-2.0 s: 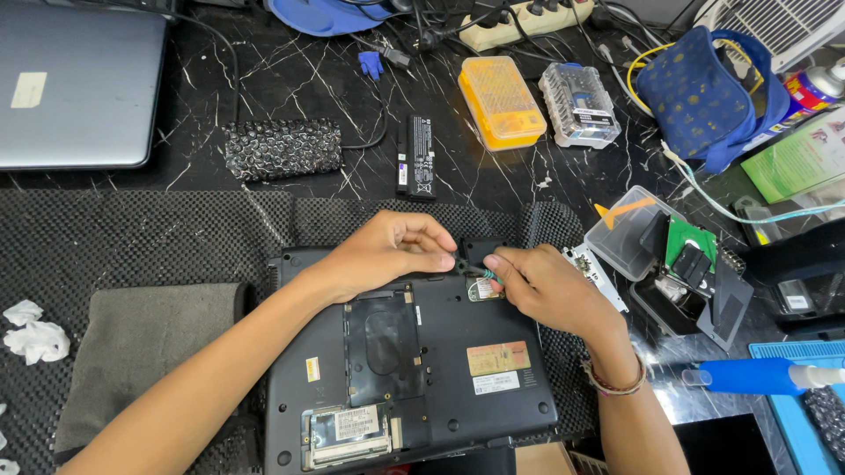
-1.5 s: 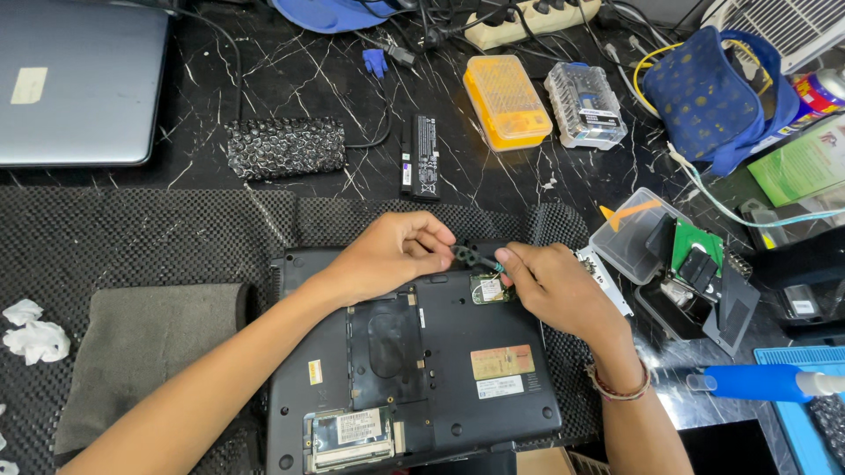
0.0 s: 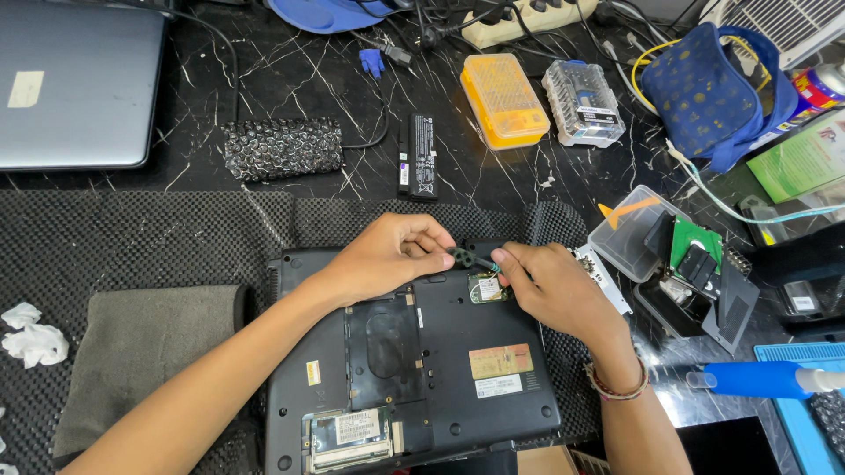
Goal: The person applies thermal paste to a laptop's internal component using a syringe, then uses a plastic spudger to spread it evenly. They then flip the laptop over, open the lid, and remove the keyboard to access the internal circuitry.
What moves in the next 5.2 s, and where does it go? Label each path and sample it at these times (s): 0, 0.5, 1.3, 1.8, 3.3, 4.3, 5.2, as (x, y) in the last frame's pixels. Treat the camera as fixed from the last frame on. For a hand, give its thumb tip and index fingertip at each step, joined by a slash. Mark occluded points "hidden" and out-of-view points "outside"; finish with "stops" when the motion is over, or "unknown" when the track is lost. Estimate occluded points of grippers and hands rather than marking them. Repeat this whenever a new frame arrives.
teal-handled toothbrush: (494, 267) (491, 269) (495, 268) (489, 269) (332, 256) (418, 279) (452, 296)
left hand: (446, 263)/(454, 251) (446, 265)/(453, 253) (449, 258)/(454, 255) (450, 232)/(459, 253) (246, 192)/(321, 206) (277, 224)/(361, 247) (287, 232)/(362, 254)
right hand: (498, 248)/(509, 286) (497, 252)/(508, 288) (497, 247)/(508, 288) (489, 253)/(503, 284) (347, 266)/(337, 274) (443, 281)/(426, 288) (477, 295)/(449, 300)

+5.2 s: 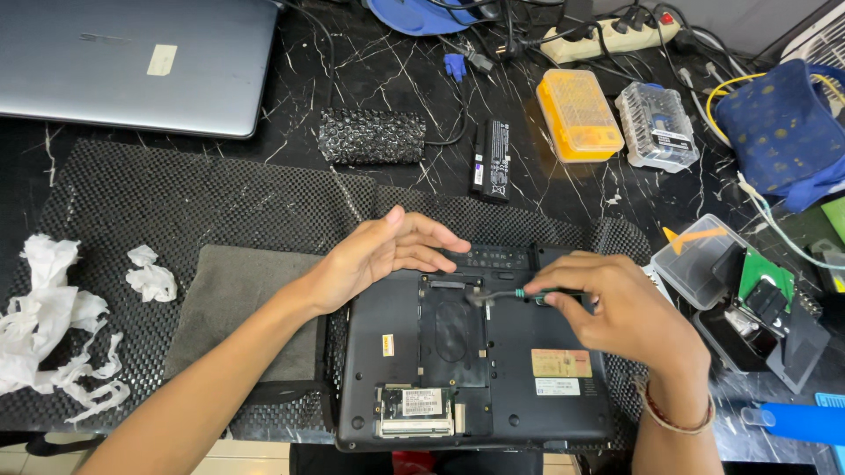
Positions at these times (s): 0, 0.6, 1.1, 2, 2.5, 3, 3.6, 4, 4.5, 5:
teal-handled toothbrush: (523, 294) (507, 308) (500, 308) (497, 230) (476, 222) (500, 234) (493, 244) stops
left hand: (401, 211)/(457, 241) (402, 212)/(456, 245) (445, 296)/(469, 260) (448, 227)/(459, 216) (435, 216)/(443, 215) (464, 242)/(475, 244) (528, 421)/(526, 360) (495, 449)/(535, 387) (507, 442)/(523, 403) (536, 449)/(567, 442)
right hand: (553, 296)/(524, 297) (530, 310)/(507, 310) (514, 301)/(491, 306) (528, 241)/(510, 225) (510, 228)/(495, 224) (543, 277)/(538, 262) (607, 357)/(594, 350) (622, 380)/(615, 369) (609, 390)/(608, 375) (623, 391)/(611, 357)

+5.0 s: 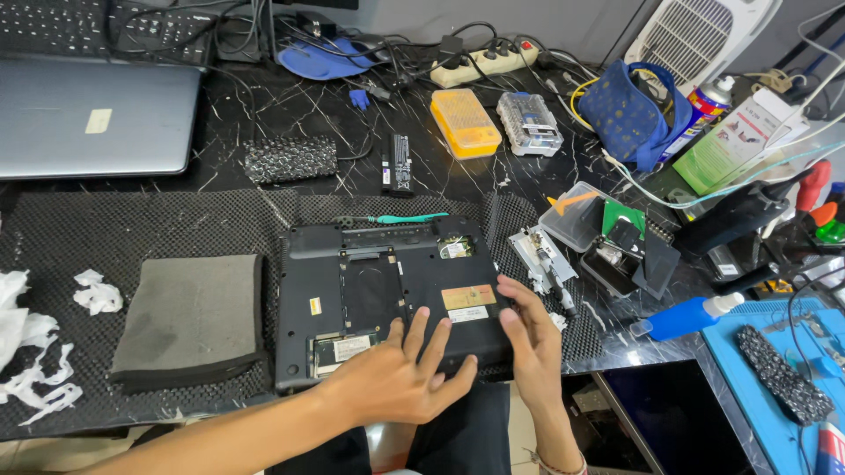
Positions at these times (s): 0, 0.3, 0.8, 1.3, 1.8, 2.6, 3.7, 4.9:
black Compaq laptop: (392, 301) (400, 295) (405, 278) (406, 279) (412, 269) (463, 280) (402, 268) (387, 278)
left hand: (447, 371)/(469, 358) (452, 347)/(486, 349) (444, 299)/(459, 291) (459, 322)/(419, 284) (436, 328)/(427, 257) (482, 324)/(418, 223) (445, 302)/(353, 267) (368, 360)/(369, 360)
right hand: (507, 311)/(497, 289) (537, 312)/(525, 275) (463, 328)/(469, 320) (425, 338)/(449, 277) (430, 343)/(456, 296) (470, 268)/(469, 183) (377, 285)/(333, 234) (373, 352)/(346, 301)

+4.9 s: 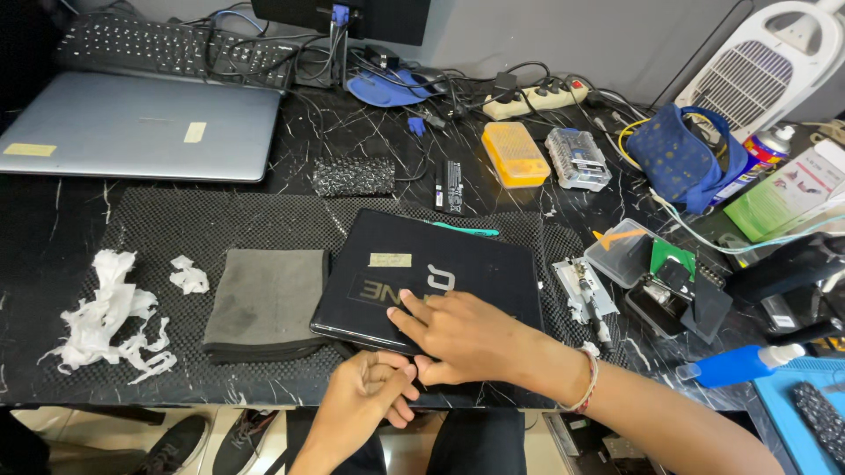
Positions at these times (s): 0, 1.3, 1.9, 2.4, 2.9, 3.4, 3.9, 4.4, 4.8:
black Compaq laptop: (433, 293) (438, 293) (440, 280) (440, 248) (445, 234) stops
left hand: (413, 368)/(412, 369) (417, 371)/(410, 359) (426, 356)/(404, 371) (423, 349)/(400, 372) (425, 347)/(398, 374) (428, 304)/(412, 314) (405, 253)/(401, 241) (405, 249)/(402, 239) (404, 255)/(402, 230)
right hand: (417, 361)/(395, 310) (422, 323)/(408, 293) (464, 208)/(479, 214) (481, 134)/(491, 146) (482, 141)/(482, 122) (499, 199)/(491, 191) (498, 271)/(491, 263) (495, 262)/(494, 257) (503, 261)/(500, 260)

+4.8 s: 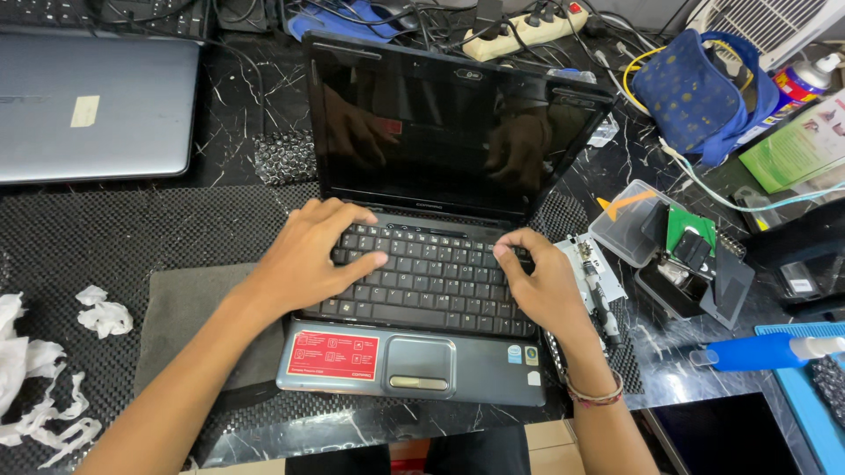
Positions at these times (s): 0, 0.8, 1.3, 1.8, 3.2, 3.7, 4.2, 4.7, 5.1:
black laptop keyboard: (422, 280) (431, 269) (430, 268) (431, 275) (432, 345) (420, 365) stops
left hand: (379, 259)/(374, 226) (368, 306)/(375, 222) (365, 303)/(373, 227) (361, 325)/(378, 227) (375, 386)/(380, 348) (418, 321)/(409, 316) (420, 306)/(418, 304) (409, 308)/(411, 309) (408, 298)/(403, 304)
right hand: (499, 252)/(495, 250) (523, 234)/(512, 242) (523, 266)/(521, 247) (514, 268)/(521, 226) (525, 393)/(515, 377) (525, 407)/(492, 405) (484, 328)/(483, 331) (457, 313)/(452, 314) (454, 301)/(449, 304)

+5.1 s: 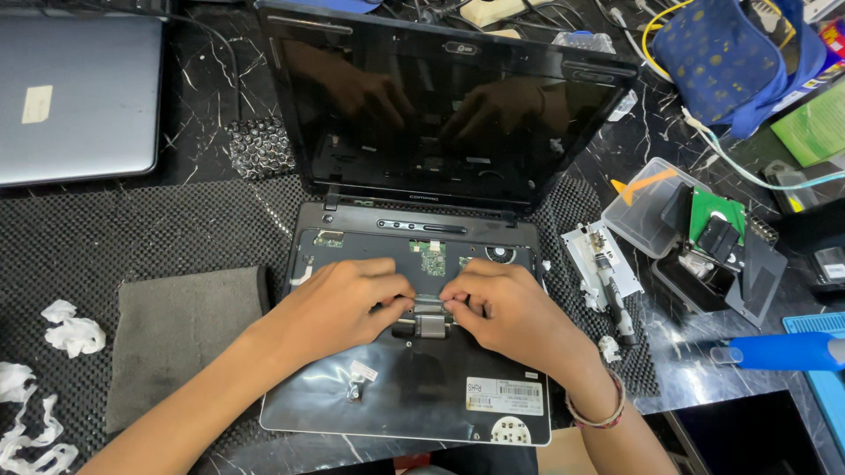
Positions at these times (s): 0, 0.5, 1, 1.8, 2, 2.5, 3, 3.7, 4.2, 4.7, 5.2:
left hand: (401, 302)/(396, 309) (408, 301)/(398, 308) (411, 301)/(407, 302) (415, 303)/(409, 291) (418, 305)/(408, 294) (417, 303)/(411, 296) (418, 301)/(413, 292) (417, 296)/(403, 300) (411, 313)/(404, 315) (409, 333)/(418, 330) (418, 329)/(411, 344)
right hand: (451, 304)/(446, 308) (443, 303)/(444, 306) (438, 305)/(443, 308) (440, 300)/(436, 296) (442, 304)/(441, 304) (444, 298)/(447, 307) (442, 304)/(439, 292) (447, 291)/(467, 301) (454, 301)/(445, 305) (451, 333)/(441, 322) (452, 333)/(440, 338)

